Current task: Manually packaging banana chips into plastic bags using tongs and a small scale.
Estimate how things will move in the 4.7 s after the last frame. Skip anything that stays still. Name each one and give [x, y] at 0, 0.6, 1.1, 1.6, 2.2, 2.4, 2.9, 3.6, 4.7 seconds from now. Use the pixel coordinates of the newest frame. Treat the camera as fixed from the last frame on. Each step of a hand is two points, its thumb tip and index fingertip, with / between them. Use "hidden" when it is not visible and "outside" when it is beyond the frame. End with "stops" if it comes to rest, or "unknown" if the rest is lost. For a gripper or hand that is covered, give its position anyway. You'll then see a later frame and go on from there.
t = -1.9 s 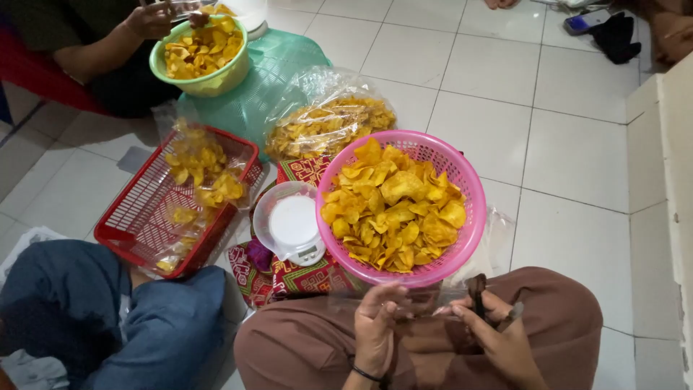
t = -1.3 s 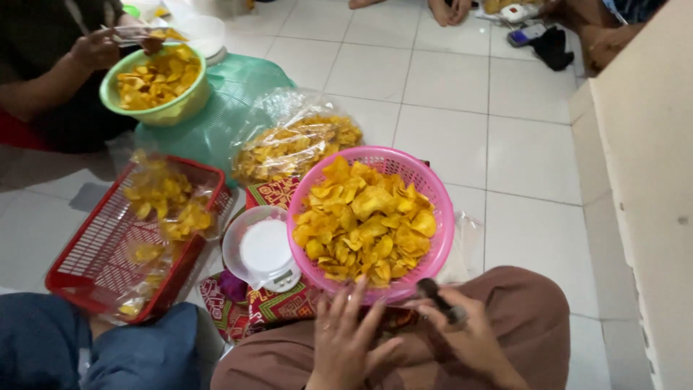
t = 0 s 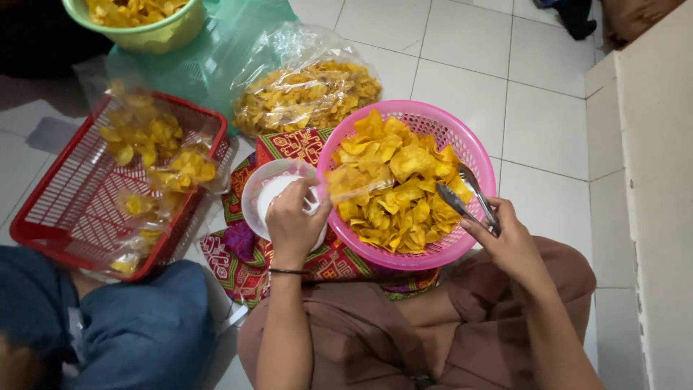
metal tongs: [471, 202] [454, 184] [445, 176] [451, 192] [459, 188] [460, 181] [500, 189] [487, 191] [464, 225]
small clear plastic bag: [352, 186] [360, 184] [361, 184] [359, 185] [362, 187] [365, 189] [379, 180] [385, 185] [329, 198]
yellow banana chip: hidden hidden hidden [417, 164] [414, 171] [417, 167] [445, 155] [367, 207] [318, 207]
left hand: [327, 194]/[317, 183] [333, 192]/[326, 182] [335, 196]/[328, 183] [334, 195]/[325, 184] [338, 195]/[329, 186] [341, 198]/[332, 187] [362, 200]/[346, 187] [377, 209]/[353, 187] [346, 199]/[312, 196]
right hand: [458, 222]/[481, 202] [460, 202]/[462, 191] [458, 191]/[456, 181] [457, 209]/[455, 199] [467, 209]/[468, 200] [467, 202]/[470, 188] [512, 221]/[515, 198] [494, 231]/[506, 193] [452, 252]/[469, 223]

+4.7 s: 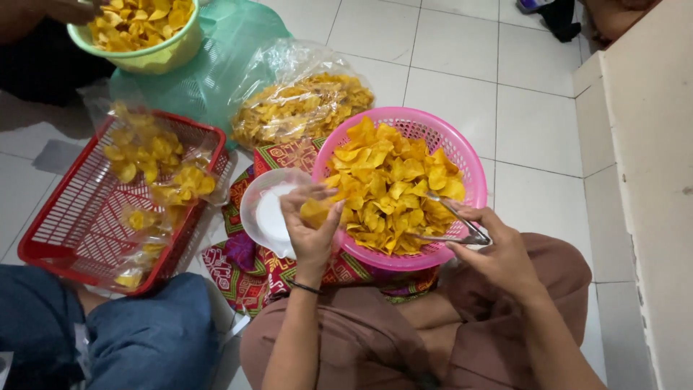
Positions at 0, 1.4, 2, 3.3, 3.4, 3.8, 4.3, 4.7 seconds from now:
metal tongs: [455, 222] [435, 222] [485, 202] [456, 151] [475, 158] [538, 197] [503, 213] [472, 218]
small clear plastic bag: [325, 202] [348, 218] [356, 213] [384, 209] [383, 206] [382, 207] [390, 216] [390, 220]
yellow banana chip: [315, 211] [333, 216] hidden hidden hidden hidden hidden hidden
yellow banana chip: hidden hidden hidden [390, 153] [405, 157] [455, 184] [423, 211] [395, 219]
left hand: [341, 202]/[308, 201] [315, 197]/[305, 168] [353, 211]/[353, 198] [348, 200]/[346, 199] [347, 199]/[346, 198] [351, 201]/[346, 195] [354, 203]/[351, 196] [375, 213]/[373, 200]
right hand: [445, 248]/[459, 220] [414, 243]/[427, 198] [467, 217]/[496, 182] [447, 153]/[455, 147] [470, 160]/[476, 155] [548, 200]/[543, 194] [503, 214]/[505, 208] [468, 221]/[471, 214]

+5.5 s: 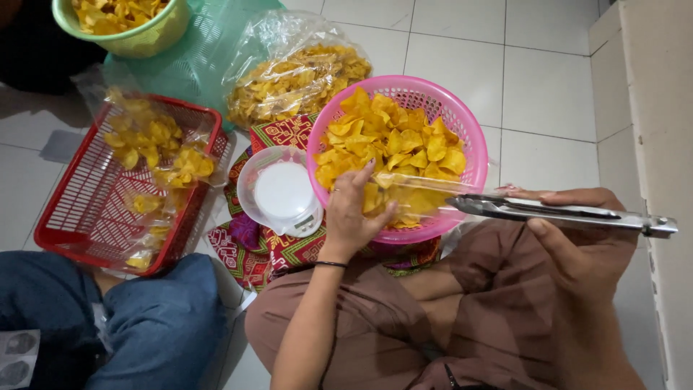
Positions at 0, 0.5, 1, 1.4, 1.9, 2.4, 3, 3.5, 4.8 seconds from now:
metal tongs: [561, 212] [595, 202] [574, 179] [505, 183] [485, 178] [513, 173] [560, 181] [551, 221] [514, 215]
small clear plastic bag: [417, 195] [419, 188] [332, 170] [283, 176] [322, 178] [341, 175] [354, 178] [376, 188] [394, 198]
yellow banana chip: hidden hidden hidden hidden hidden [447, 176] [466, 150] [439, 181] [389, 198]
left hand: [397, 200]/[371, 160] [396, 202]/[372, 166] [359, 196]/[361, 160] [316, 181]/[306, 166] [313, 184]/[299, 176] [325, 183]/[312, 172] [329, 183]/[315, 169] [334, 183]/[326, 168] [364, 193]/[342, 159]
right hand: [530, 224]/[554, 202] [596, 224]/[642, 188] [551, 194]/[600, 156] [488, 198]/[507, 167] [468, 185]/[483, 166] [502, 182]/[512, 162] [544, 190]/[568, 170] [530, 238]/[545, 211] [497, 239]/[510, 201]

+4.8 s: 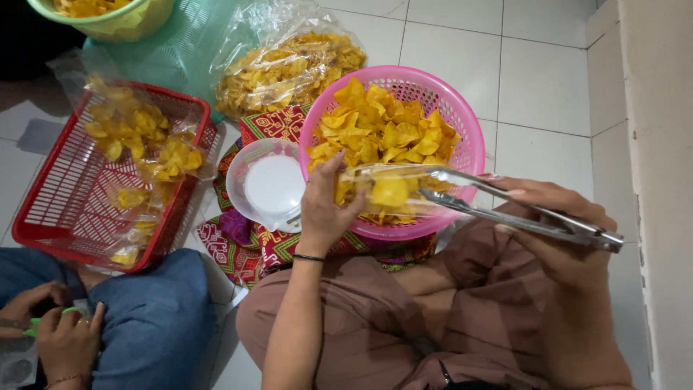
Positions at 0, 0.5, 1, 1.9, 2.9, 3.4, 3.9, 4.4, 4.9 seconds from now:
metal tongs: [522, 211] [589, 182] [491, 180] [496, 169] [462, 176] [450, 175] [441, 179] [447, 178] [475, 186]
small clear plastic bag: [395, 192] [328, 155] [278, 145] [271, 143] [273, 143] [273, 144] [273, 143] [271, 143] [265, 144]
yellow banana chip: [390, 192] [331, 171] [305, 171] [299, 172] [301, 173] [302, 173] [302, 173] [300, 172] [294, 171]
left hand: [364, 187]/[341, 151] [347, 185]/[340, 156] [317, 174]/[320, 151] [310, 172]/[314, 150] [311, 175]/[314, 150] [311, 175]/[315, 151] [310, 175]/[314, 150] [309, 175]/[313, 150] [305, 172]/[306, 147]
right hand: [503, 236]/[518, 197] [570, 201]/[624, 162] [471, 195]/[493, 163] [478, 184]/[503, 152] [441, 190]/[459, 159] [436, 187]/[451, 161] [425, 191]/[440, 163] [430, 189]/[445, 162] [453, 201]/[478, 173]

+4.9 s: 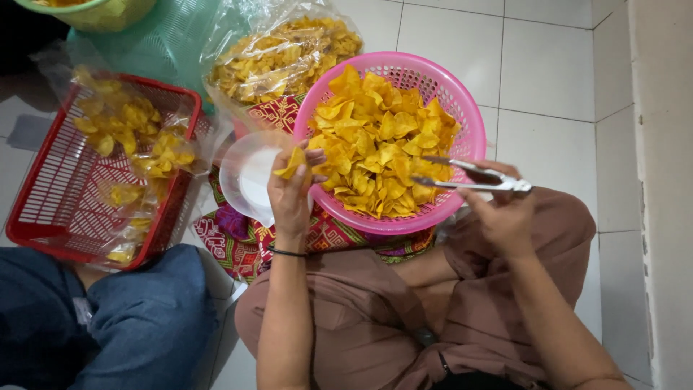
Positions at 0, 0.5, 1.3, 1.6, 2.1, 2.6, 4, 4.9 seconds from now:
metal tongs: [474, 178] [482, 176] [515, 161] [507, 168] [482, 162] [494, 161] hidden [548, 40]
small clear plastic bag: [261, 136] [272, 140] [283, 144] [290, 148] [296, 149] [298, 144] [260, 71] [363, 118]
yellow banana chip: hidden hidden hidden hidden hidden [427, 167] [480, 39] [432, 91]
left hand: [302, 165]/[303, 140] [308, 164]/[303, 142] [312, 167]/[303, 145] [311, 167]/[290, 147] [312, 170]/[291, 149] [308, 166]/[287, 148] [291, 91]/[264, 77] [337, 143]/[298, 106]
right hand: [452, 193]/[477, 164] [468, 183]/[481, 170] [506, 166]/[521, 149] [498, 169]/[510, 160] [467, 166]/[483, 153] [482, 162]/[493, 150] [654, 15]/[631, 4] [547, 41]/[557, 21]

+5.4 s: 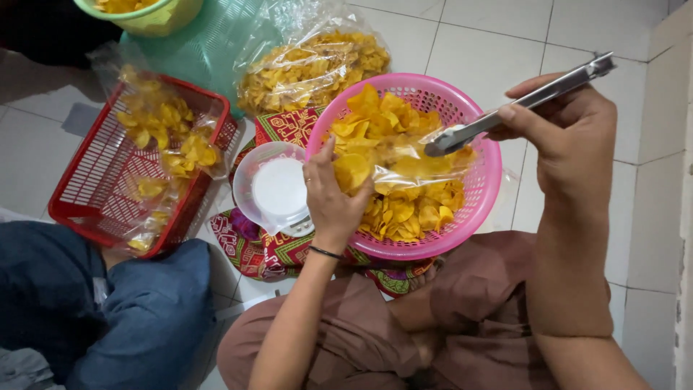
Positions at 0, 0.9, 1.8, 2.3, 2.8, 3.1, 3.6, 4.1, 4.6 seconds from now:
metal tongs: [520, 106] [508, 119] [496, 125] [522, 134] [549, 104] [430, 167] [433, 178] [416, 191] [407, 188]
small clear plastic bag: [401, 163] [394, 153] [413, 156] [402, 165] [330, 129] [295, 139] [285, 137] stops
yellow banana chip: [419, 166] [393, 152] [406, 154] [394, 179] hidden hidden hidden hidden hidden
left hand: [370, 176]/[332, 139] [382, 177]/[343, 142] [388, 187]/[366, 146] [392, 193]/[368, 150] [351, 174]/[328, 138] [328, 167]/[310, 138] [317, 161]/[310, 142] [307, 162]/[302, 141] [313, 162]/[305, 140]
right hand: [507, 114]/[515, 93] [475, 136]/[508, 101] [471, 140]/[484, 115] [492, 148]/[526, 118] [526, 123]/[566, 75] [418, 184]/[424, 141] [415, 198]/[419, 153] [403, 215]/[399, 175] [401, 215]/[399, 173]

